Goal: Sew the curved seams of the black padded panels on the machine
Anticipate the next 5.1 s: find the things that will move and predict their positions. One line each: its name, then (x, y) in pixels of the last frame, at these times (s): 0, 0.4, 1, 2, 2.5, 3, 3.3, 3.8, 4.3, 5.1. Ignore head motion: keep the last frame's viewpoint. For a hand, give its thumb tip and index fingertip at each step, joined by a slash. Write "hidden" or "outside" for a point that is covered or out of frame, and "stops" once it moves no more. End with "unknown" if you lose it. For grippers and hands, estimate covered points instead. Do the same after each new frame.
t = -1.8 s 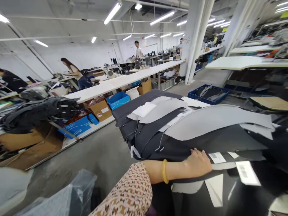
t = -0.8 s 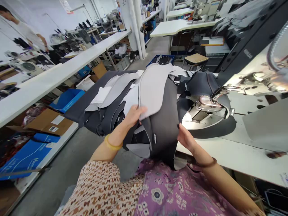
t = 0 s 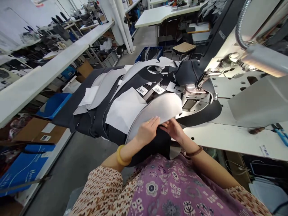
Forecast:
black padded panel with grey backing: (155, 123) (177, 132) (184, 132) (190, 116) (185, 115) (188, 115) (188, 115) (188, 115) (187, 116) (186, 112)
left hand: (152, 124)/(159, 118) (161, 135)/(171, 132) (172, 114)/(180, 109) (182, 84)/(173, 94) (193, 107)/(193, 90) (192, 97)/(200, 90) (193, 96)/(201, 90) (192, 96)/(201, 91) (192, 96)/(202, 91) (174, 105)/(171, 102)
right hand: (167, 115)/(162, 118) (183, 123)/(183, 121) (187, 114)/(187, 109) (211, 104)/(207, 100) (198, 95)/(198, 94) (209, 88)/(216, 91) (210, 86)/(216, 89) (209, 86)/(215, 89) (209, 86)/(215, 89) (205, 114)/(214, 104)

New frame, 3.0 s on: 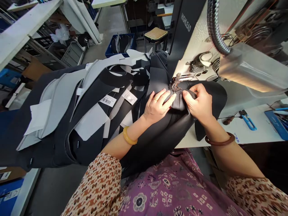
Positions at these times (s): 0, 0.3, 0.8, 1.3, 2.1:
black padded panel with grey backing: (166, 127) (166, 127) (166, 127) (166, 127) (165, 119)
left hand: (168, 105)/(175, 96) (169, 103)/(176, 95) (168, 103)/(176, 96) (168, 103)/(177, 96) (151, 113)/(147, 109)
right hand: (183, 93)/(191, 96) (184, 91)/(191, 94) (183, 90)/(189, 92) (183, 90)/(189, 93) (184, 121)/(191, 106)

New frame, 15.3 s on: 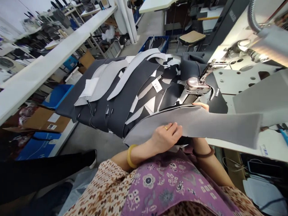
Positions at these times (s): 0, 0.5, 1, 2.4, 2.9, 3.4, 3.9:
black padded panel with grey backing: (182, 126) (177, 125) (186, 119) (192, 114) (191, 114) (188, 114) (190, 112)
left hand: (178, 131)/(182, 128) (176, 113)/(178, 112) (175, 78)/(165, 90) (191, 93)/(204, 85) (192, 92)/(204, 84) (191, 91)/(204, 85) (192, 88)/(202, 85)
right hand: (194, 110)/(195, 106) (175, 117)/(179, 118) (208, 108)/(203, 102) (211, 80)/(217, 84) (211, 79)/(217, 83) (210, 80)/(216, 84) (213, 75)/(213, 82)

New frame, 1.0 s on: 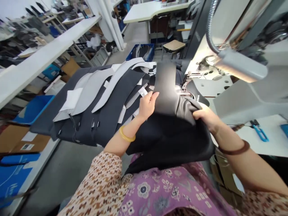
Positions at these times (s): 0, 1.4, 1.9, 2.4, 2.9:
black padded panel with grey backing: (173, 129) (179, 122) (178, 121) (176, 122) (178, 120)
left hand: (159, 90)/(151, 101) (177, 101)/(187, 93) (177, 99)/(187, 92) (176, 99)/(187, 93) (177, 96)/(185, 93)
right hand: (192, 117)/(187, 110) (192, 88)/(198, 92) (192, 87)/(198, 91) (192, 88)/(198, 91) (194, 84)/(195, 89)

